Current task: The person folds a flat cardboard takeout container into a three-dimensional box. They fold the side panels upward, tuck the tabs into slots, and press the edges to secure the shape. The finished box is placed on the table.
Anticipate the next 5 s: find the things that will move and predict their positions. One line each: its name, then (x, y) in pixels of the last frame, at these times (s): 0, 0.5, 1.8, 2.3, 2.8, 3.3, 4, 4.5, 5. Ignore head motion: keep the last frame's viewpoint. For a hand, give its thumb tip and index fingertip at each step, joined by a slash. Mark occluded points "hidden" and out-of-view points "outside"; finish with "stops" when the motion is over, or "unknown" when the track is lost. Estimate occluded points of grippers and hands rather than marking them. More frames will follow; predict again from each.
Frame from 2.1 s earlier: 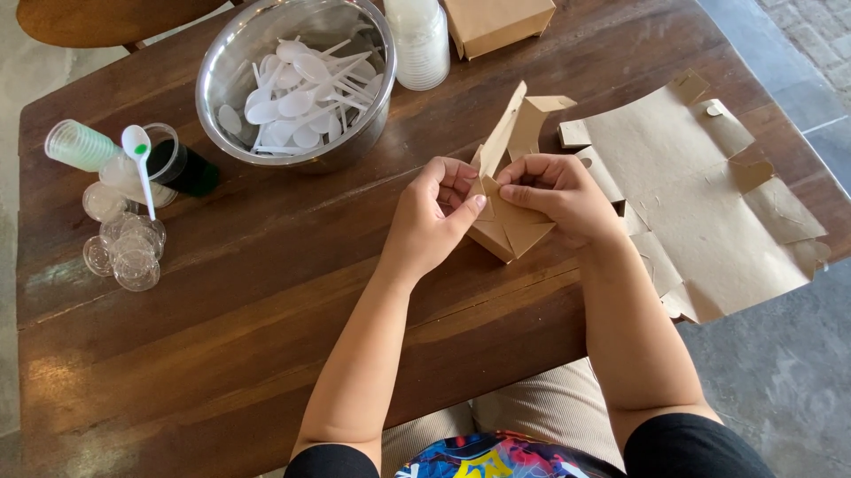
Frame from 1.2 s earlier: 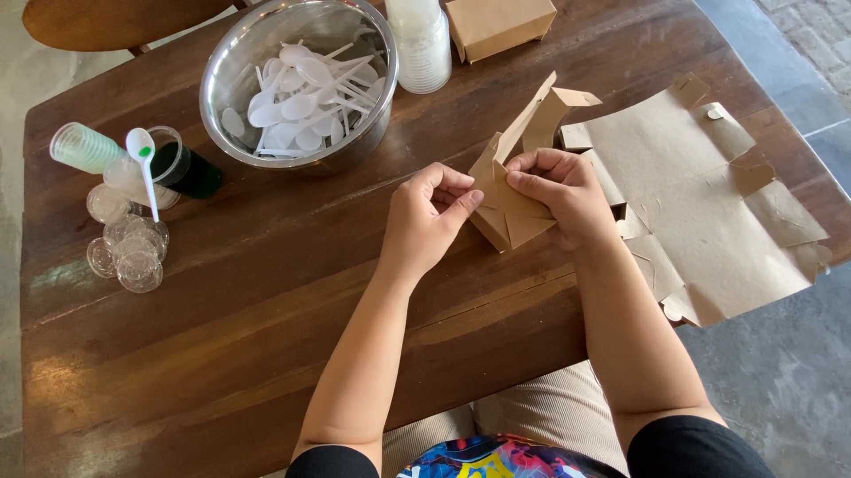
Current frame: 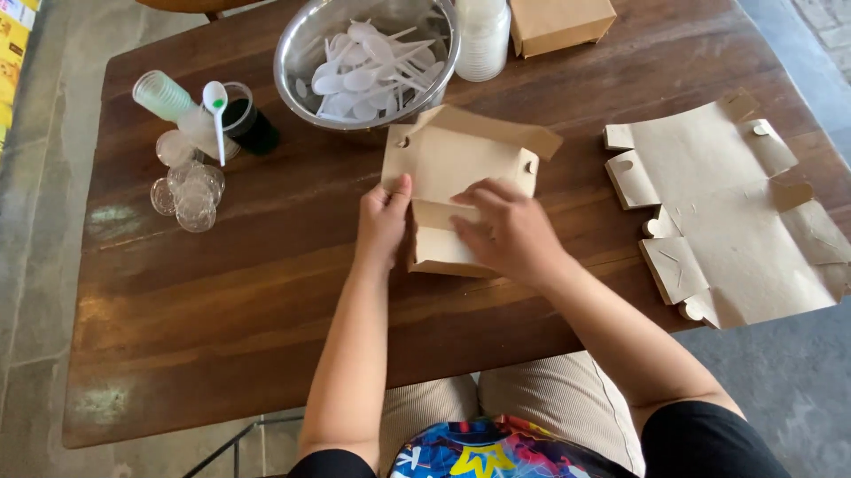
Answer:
partly folded brown cardboard takeout box: (460, 190) (434, 235) (411, 212) (397, 206) stops
left hand: (410, 173)/(417, 195) (385, 196)/(368, 179) (391, 268)/(421, 270) (381, 252)/(395, 257) (457, 245)/(456, 199) (461, 253)/(438, 196) (452, 254)/(439, 197) stops
right hand: (461, 219)/(460, 200) (485, 219)/(487, 216) (474, 236)/(455, 187) (410, 278)/(413, 215) (404, 323)/(414, 254) (458, 210)/(457, 205) (462, 270)/(474, 275) (464, 251)/(469, 250) (461, 222)/(454, 205)

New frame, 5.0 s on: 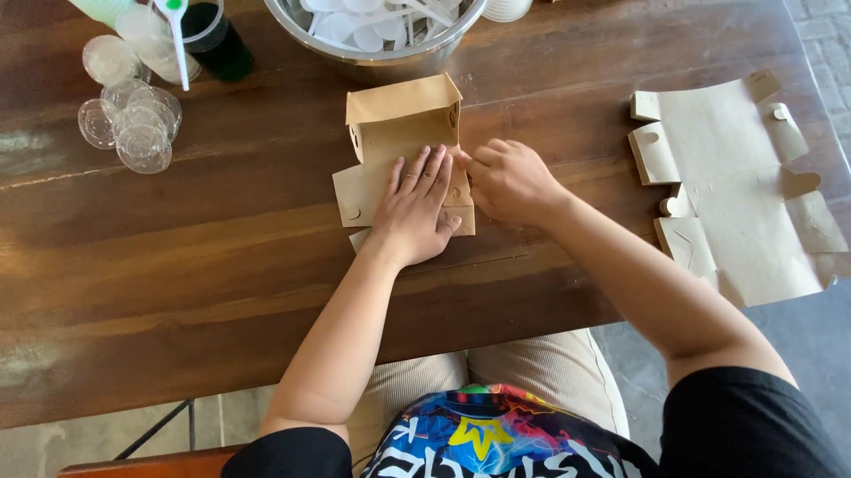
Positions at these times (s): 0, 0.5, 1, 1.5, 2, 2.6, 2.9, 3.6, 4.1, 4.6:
right hand: (475, 188)/(467, 168) (479, 252)/(487, 248) (471, 195)/(479, 192) (476, 195)/(482, 192) (461, 228)/(478, 235) (462, 166)/(479, 174) (474, 231)/(490, 241) (473, 237)/(484, 241) (469, 178)/(484, 181) (481, 211)/(496, 218)

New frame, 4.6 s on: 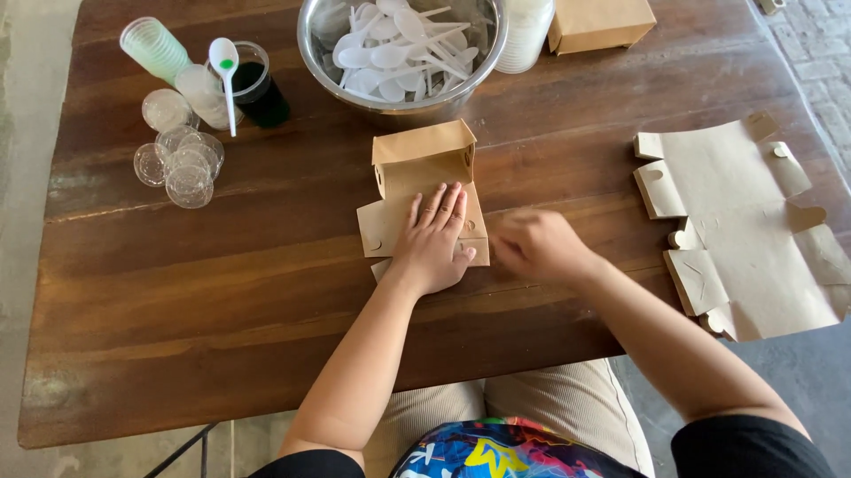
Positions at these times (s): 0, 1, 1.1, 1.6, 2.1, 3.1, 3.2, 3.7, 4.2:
right hand: (494, 242)/(508, 249) (475, 228)/(494, 233) (478, 247)/(499, 255) (479, 210)/(500, 218) (495, 258)/(518, 269) (479, 234)/(499, 240) (480, 255)/(504, 264) (487, 234)/(497, 232) (493, 277)/(518, 282)

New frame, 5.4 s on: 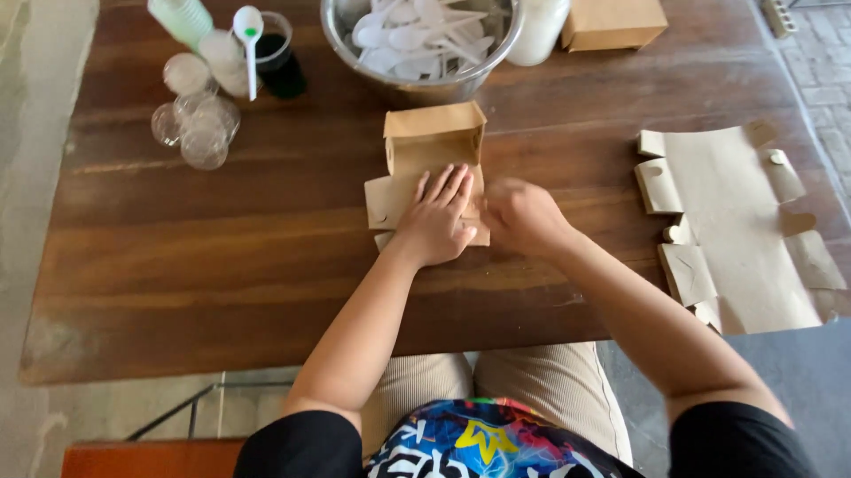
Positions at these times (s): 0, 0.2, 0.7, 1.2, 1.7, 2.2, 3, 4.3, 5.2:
left hand: (473, 234)/(468, 182) (464, 241)/(455, 190) (393, 233)/(354, 209) (376, 226)/(349, 206) (379, 222)/(368, 208) (407, 210)/(403, 183) (386, 238)/(383, 198) (407, 226)/(401, 193) (443, 231)/(398, 179)
right hand: (480, 213)/(498, 216) (460, 182)/(459, 173) (449, 189)/(451, 179) (449, 192)/(449, 179) (448, 192)/(450, 179) (447, 194)/(448, 179) (427, 229)/(408, 191) (421, 242)/(413, 202) (427, 241)/(416, 203)

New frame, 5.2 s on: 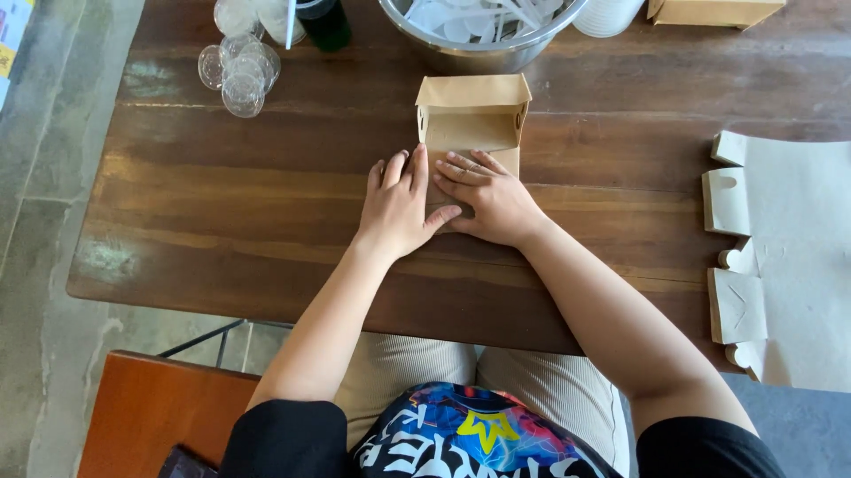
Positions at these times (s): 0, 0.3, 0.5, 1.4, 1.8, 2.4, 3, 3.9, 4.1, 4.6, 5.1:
left hand: (459, 215)/(421, 153) (470, 303)/(426, 219) (477, 301)/(429, 219) (479, 290)/(428, 210) (476, 253)/(429, 177) (481, 248)/(432, 176) (481, 292)/(431, 217) (478, 263)/(428, 193) (474, 227)/(427, 159) (476, 257)/(429, 186) (480, 291)/(429, 213)

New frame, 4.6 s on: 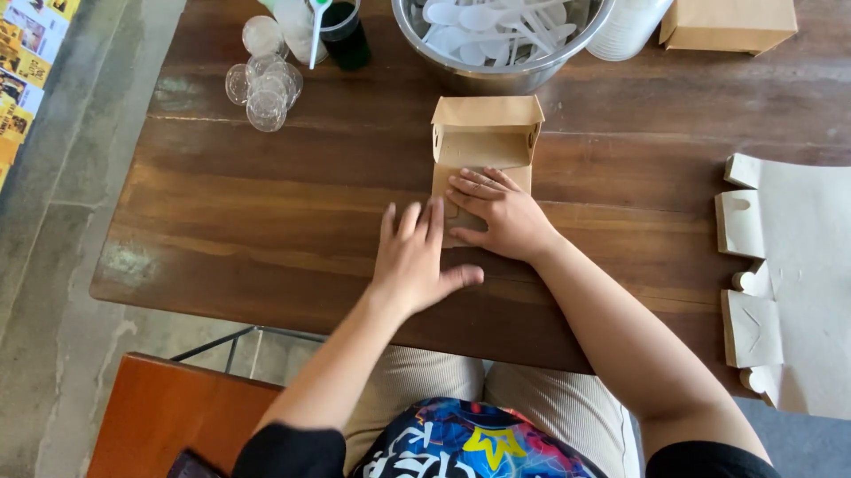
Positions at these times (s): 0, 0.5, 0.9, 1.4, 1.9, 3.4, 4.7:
left hand: (485, 273)/(440, 202) (488, 307)/(440, 228) (484, 248)/(437, 182) (485, 328)/(436, 243) (489, 274)/(443, 198) (491, 249)/(445, 181) (490, 257)/(438, 191)

